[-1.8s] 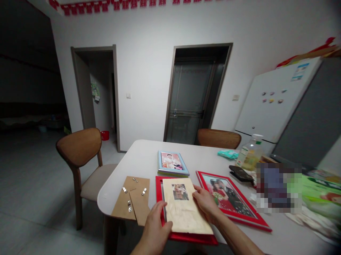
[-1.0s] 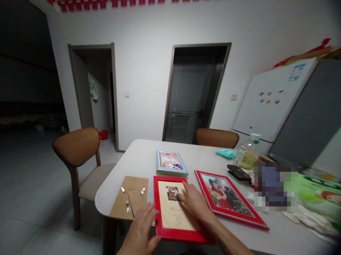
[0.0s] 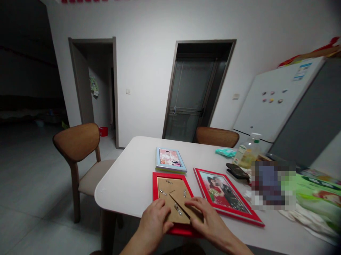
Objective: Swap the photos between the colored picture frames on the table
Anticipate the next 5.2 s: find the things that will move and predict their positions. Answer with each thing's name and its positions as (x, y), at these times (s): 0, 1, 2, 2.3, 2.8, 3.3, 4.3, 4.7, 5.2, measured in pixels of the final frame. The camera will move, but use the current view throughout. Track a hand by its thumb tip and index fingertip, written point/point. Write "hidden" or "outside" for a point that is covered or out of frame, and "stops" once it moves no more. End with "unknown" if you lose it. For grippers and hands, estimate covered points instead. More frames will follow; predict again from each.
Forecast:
red picture frame: (177, 200) (177, 200) (177, 200) (177, 200) (177, 200) (177, 200) (216, 184) (226, 188) (225, 191)
left hand: (170, 224)/(172, 214) (169, 233)/(169, 213) (168, 233)/(168, 211) (166, 233)/(167, 210) (166, 235)/(166, 211) (166, 239)/(164, 209) (200, 191)/(189, 176) (215, 208)/(218, 193) (176, 195)/(174, 185)
right hand: (194, 219)/(184, 205) (185, 195)/(183, 199) (177, 223)/(170, 217) (163, 195)/(159, 195) (165, 184)/(163, 185) (166, 175)/(168, 179) unknown

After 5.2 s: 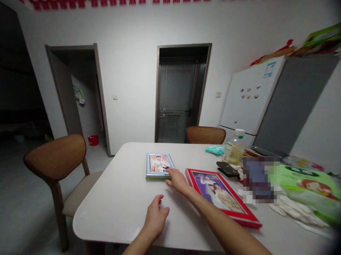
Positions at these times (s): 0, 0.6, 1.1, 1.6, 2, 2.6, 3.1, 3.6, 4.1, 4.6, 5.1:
light blue picture frame: (160, 164) (146, 183) (160, 212) (161, 218) (160, 219) (160, 219) (160, 219) (160, 219) (160, 219) (160, 219) (164, 213)
brown backing board with stand: hidden hidden (160, 211) (160, 216) (158, 215) (158, 215) (158, 215) (158, 215) (156, 208) (118, 210) (101, 220)
pink photo with cream paper insert: (160, 163) (148, 181) hidden hidden hidden hidden hidden hidden hidden (161, 213) (164, 209)
left hand: (167, 208)/(164, 196) (147, 191)/(149, 187) (166, 248)/(175, 228) outside/(160, 245) outside/(158, 247) outside/(157, 245) outside/(157, 245) outside/(157, 245) (148, 232)/(145, 209) (108, 213)/(108, 203) (143, 232)/(142, 209)
right hand: (169, 180)/(167, 172) (150, 205)/(146, 197) (174, 204)/(171, 190) (178, 213)/(174, 203) (174, 209)/(170, 202) (156, 229)/(152, 225) (146, 209)/(145, 210) (158, 201)/(157, 199) (161, 214)/(158, 203) (176, 209)/(176, 196) (178, 202)/(180, 187)

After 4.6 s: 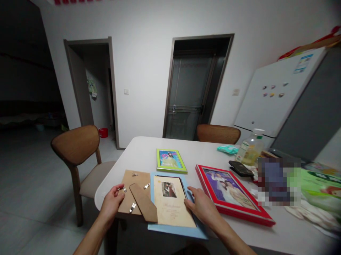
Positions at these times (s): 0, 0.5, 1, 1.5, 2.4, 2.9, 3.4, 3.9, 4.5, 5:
brown backing board with stand: (136, 192) (127, 194) stops
pink photo with cream paper insert: (173, 200) (176, 197) (159, 184) (144, 170) (181, 200) (178, 198) (174, 196) (173, 194) (173, 194) (174, 189)
left hand: (126, 194)/(125, 186) (158, 212)/(157, 194) (168, 202)/(167, 182) (142, 176)/(144, 171) (163, 209)/(158, 193) (165, 220)/(166, 200) (166, 228)/(170, 207) (165, 227)/(169, 208) (164, 228)/(169, 208) (165, 227)/(167, 200)
right hand: (188, 199)/(188, 188) (191, 192)/(192, 179) (182, 187)/(183, 172) (189, 192)/(190, 180) (186, 191)/(183, 184) (183, 186)/(178, 182) (181, 186)/(177, 181) (180, 185)/(177, 181) (180, 185)/(176, 182) (182, 178)/(179, 177)

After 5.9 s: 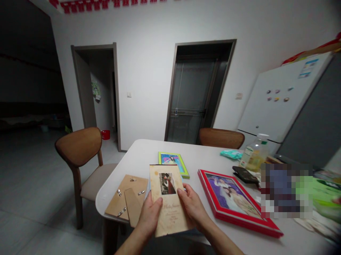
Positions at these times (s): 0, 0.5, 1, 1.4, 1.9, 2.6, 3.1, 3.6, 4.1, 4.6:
brown backing board with stand: (129, 198) (129, 198) (129, 198) (129, 198) (133, 193) (169, 199) stops
left hand: (163, 196)/(162, 188) (166, 223)/(166, 205) (167, 226)/(170, 213) (120, 224)/(122, 201) (122, 214)/(127, 199) (170, 233)/(170, 221) (161, 236)/(163, 222) (159, 236)/(163, 224) (165, 238)/(165, 213) (162, 238)/(165, 216)
right hand: (178, 188)/(175, 182) (181, 190)/(177, 185) (176, 192)/(179, 191) (160, 199)/(159, 192) (141, 209)/(136, 193) (180, 214)/(173, 205) (183, 200)/(178, 194) (182, 200)/(179, 203) (184, 201)/(179, 193) (184, 201)/(179, 200)

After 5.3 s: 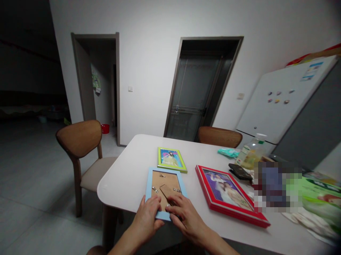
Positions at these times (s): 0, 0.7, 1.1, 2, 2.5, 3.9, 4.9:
left hand: (160, 222)/(164, 205) (160, 223)/(163, 204) (159, 224)/(162, 203) (160, 224)/(161, 212) (159, 226)/(163, 203) (169, 235)/(169, 208) (169, 234)/(168, 205)
right hand: (172, 215)/(164, 212) (170, 211)/(166, 213) (158, 190)/(155, 191) (156, 189)/(153, 189) (160, 180)/(158, 181) (163, 174)/(165, 176) (163, 174)/(165, 175)

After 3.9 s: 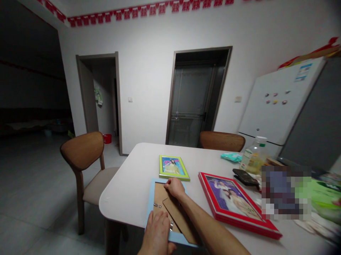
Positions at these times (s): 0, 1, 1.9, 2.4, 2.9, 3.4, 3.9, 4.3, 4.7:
light blue picture frame: (173, 209) (173, 209) (173, 209) (173, 209) (171, 210) (199, 189) (235, 191) (233, 196) (233, 196)
brown backing board with stand: (170, 208) (170, 208) (170, 208) (170, 208) (167, 210) (208, 189) hidden hidden hidden
left hand: (174, 251)/(172, 221) (174, 250)/(171, 217) (172, 248)/(171, 220) (172, 249)/(171, 225) (169, 247)/(169, 225) (202, 222)/(197, 212) (220, 209)/(218, 194) (190, 185)/(185, 173) (174, 189)/(173, 179)
right hand: (165, 183)/(168, 185) (166, 184)/(168, 185) (165, 186)/(167, 186) (166, 184)/(168, 182) (174, 177)/(174, 179) (186, 201)/(174, 195) (249, 190)/(247, 184) (224, 189)/(219, 182) (191, 200)/(185, 189)

